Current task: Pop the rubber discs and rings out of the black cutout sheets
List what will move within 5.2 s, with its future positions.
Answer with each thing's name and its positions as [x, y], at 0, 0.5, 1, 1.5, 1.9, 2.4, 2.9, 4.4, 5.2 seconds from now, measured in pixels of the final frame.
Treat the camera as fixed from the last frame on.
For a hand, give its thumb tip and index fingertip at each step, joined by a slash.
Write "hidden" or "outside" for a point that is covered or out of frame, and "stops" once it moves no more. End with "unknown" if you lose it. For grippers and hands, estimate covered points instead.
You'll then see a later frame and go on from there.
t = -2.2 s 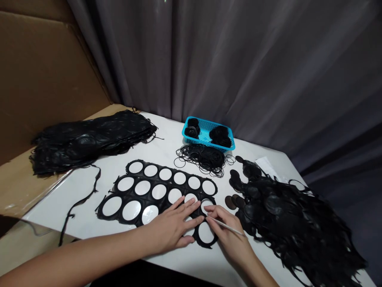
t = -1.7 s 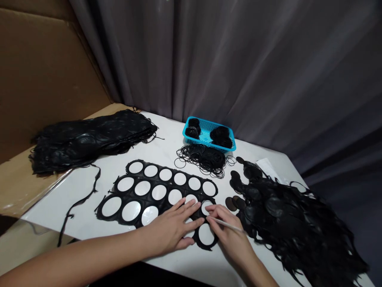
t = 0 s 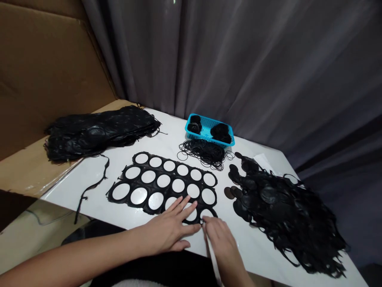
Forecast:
white pen-like pick tool: [213, 254] [243, 198] [209, 223] [196, 255] [243, 183] [226, 182] [215, 185] [239, 167] [227, 166]
bunch of thin black rubber rings: [207, 217] [217, 196] [191, 212] [189, 213] [221, 181] [208, 185] [194, 187] [219, 171] [207, 173]
left hand: [186, 244]/[201, 227] [178, 242]/[192, 223] [171, 240]/[185, 224] [169, 239]/[185, 224] [169, 241]/[185, 226] [180, 213]/[189, 199] [179, 217]/[190, 198] [180, 218]/[190, 199] [194, 187]/[196, 178]
right hand: [212, 226]/[203, 219] [219, 194]/[220, 199] [192, 219]/[194, 228] [190, 228]/[182, 225] [224, 177]/[225, 182] [212, 183]/[214, 185] [197, 187]/[200, 192] [220, 166]/[225, 171] [207, 167]/[209, 172]

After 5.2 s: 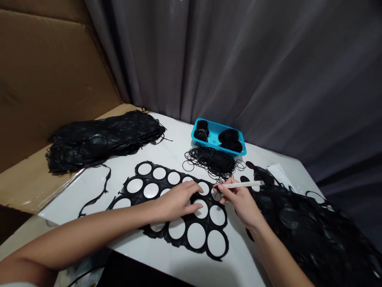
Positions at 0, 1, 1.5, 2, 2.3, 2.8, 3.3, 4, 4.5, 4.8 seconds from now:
white pen-like pick tool: [241, 184] [225, 189] [220, 192] [216, 201] [251, 174] [212, 179] [202, 190] [236, 169] [224, 183] [213, 194]
bunch of thin black rubber rings: [217, 191] [207, 188] [206, 187] [203, 187] [233, 173] [194, 180] [189, 185] [216, 170] [201, 186] [190, 197]
left hand: [203, 207]/[204, 196] [192, 220]/[200, 199] [193, 220]/[200, 199] [191, 220]/[199, 199] [190, 221]/[199, 200] [179, 216]/[184, 194] unknown
right hand: [218, 185]/[220, 189] [208, 189]/[212, 194] [204, 191]/[205, 196] [213, 189]/[207, 188] [234, 168]/[237, 175] [194, 178]/[199, 183] [187, 187]/[189, 194] [217, 165]/[221, 172] [202, 183]/[210, 189] [191, 194]/[198, 201]

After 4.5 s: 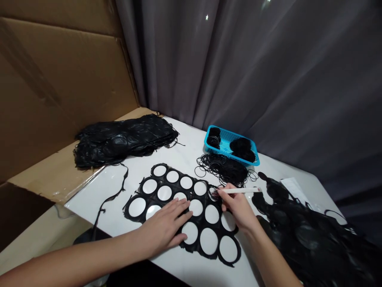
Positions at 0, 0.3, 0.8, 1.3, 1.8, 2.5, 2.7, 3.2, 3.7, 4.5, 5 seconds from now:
white pen-like pick tool: [240, 191] [229, 201] [214, 219] [221, 206] [245, 196] [202, 188] [201, 188] [198, 198] [216, 164] [185, 181] [203, 154]
bunch of thin black rubber rings: [216, 191] [205, 201] [197, 208] [211, 193] [222, 195] [189, 186] [188, 186] [187, 186] [197, 172] [175, 178] [185, 163]
left hand: [184, 234]/[194, 215] [184, 242]/[193, 220] [182, 243]/[193, 221] [181, 243]/[192, 222] [187, 237]/[194, 216] [179, 213]/[183, 193] [179, 214]/[183, 194] [178, 214]/[182, 195] [177, 212]/[179, 191] [166, 206]/[170, 189] [166, 207]/[170, 189]
right hand: [217, 189]/[225, 196] [207, 199]/[212, 206] [197, 214]/[201, 224] [216, 199]/[211, 199] [223, 194]/[228, 196] [187, 187]/[188, 194] [187, 188]/[188, 194] [186, 194]/[185, 202] [198, 165]/[205, 169] [172, 183]/[175, 189] [187, 154]/[192, 159]

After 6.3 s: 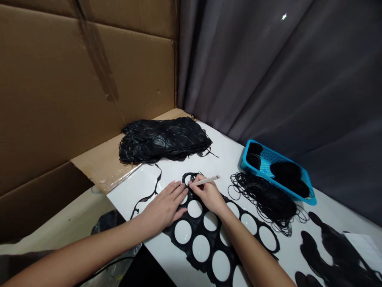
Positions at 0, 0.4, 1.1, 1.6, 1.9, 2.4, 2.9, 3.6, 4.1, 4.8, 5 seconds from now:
white pen-like pick tool: [205, 181] [200, 194] [205, 182] [203, 185] [206, 177] [244, 182] [217, 210] [212, 214] [247, 187] [238, 230] [237, 232]
bunch of thin black rubber rings: [192, 179] [190, 181] [190, 180] [191, 180] [198, 172] [218, 179] [202, 202] [198, 205] [232, 185] [216, 217] [215, 218]
left hand: [187, 208]/[189, 191] [186, 208]/[189, 191] [185, 207]/[189, 192] [185, 207]/[189, 192] [184, 207]/[188, 192] [189, 185]/[190, 183] [185, 226]/[190, 217] [181, 234]/[189, 221] [180, 233]/[190, 220] [203, 262]/[209, 234] [204, 264]/[208, 235]
right hand: [191, 184]/[195, 188] [191, 188]/[193, 195] [191, 185]/[195, 189] [191, 187]/[192, 192] [204, 174]/[204, 178] [221, 177]/[226, 181] [198, 211]/[204, 218] [196, 213]/[199, 221] [232, 181]/[235, 191] [215, 226]/[218, 236] [214, 225]/[218, 236]

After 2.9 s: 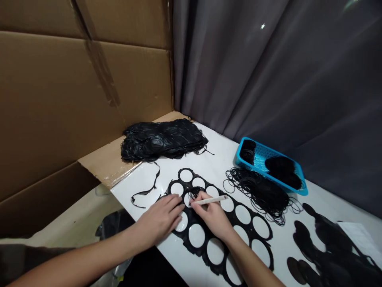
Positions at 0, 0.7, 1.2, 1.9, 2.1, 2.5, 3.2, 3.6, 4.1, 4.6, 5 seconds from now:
white pen-like pick tool: [209, 200] [206, 204] [237, 179] [229, 217] [228, 219] [210, 241] [285, 220] [245, 232] [229, 252] [228, 258] [207, 281]
bunch of thin black rubber rings: [196, 194] [192, 197] [224, 178] [209, 207] [209, 208] [206, 211] [248, 212] [223, 230] [215, 231] [209, 235] [203, 236]
left hand: [181, 215]/[186, 208] [178, 223]/[185, 212] [176, 222]/[186, 211] [198, 248]/[203, 223] [198, 249]/[203, 224] [198, 249]/[203, 224] outside/[238, 269] outside/[221, 279] [196, 274]/[202, 262] [193, 274]/[201, 261] [191, 272]/[201, 261]
right hand: [192, 202]/[198, 208] [191, 204]/[194, 211] [224, 174]/[227, 183] [208, 214]/[212, 223] [208, 214]/[211, 224] [210, 218]/[203, 222] [258, 206]/[259, 205] [219, 230]/[222, 237] [207, 246]/[208, 257] [207, 248]/[210, 261] [211, 253]/[201, 257]

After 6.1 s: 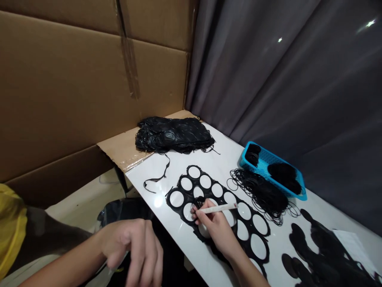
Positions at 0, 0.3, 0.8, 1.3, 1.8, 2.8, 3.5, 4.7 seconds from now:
white pen-like pick tool: [218, 208] [209, 219] [209, 224] [197, 239] [247, 182] [192, 206] [219, 176] [201, 187]
bunch of thin black rubber rings: [199, 204] [197, 207] [195, 209] [194, 206] [227, 181] [182, 195] [212, 168] [191, 180]
left hand: [160, 283]/[176, 261] [179, 235]/[186, 222] [179, 231]/[186, 221] [178, 228]/[186, 222] [176, 230]/[187, 221] [163, 219]/[173, 209] [165, 219]/[173, 210] [180, 205]/[185, 195]
right hand: [196, 208]/[203, 216] [192, 216]/[195, 226] [193, 218]/[193, 228] [202, 216]/[194, 220] [227, 178]/[232, 185] [177, 203]/[179, 212] [207, 174]/[207, 180] [187, 186]/[189, 193]

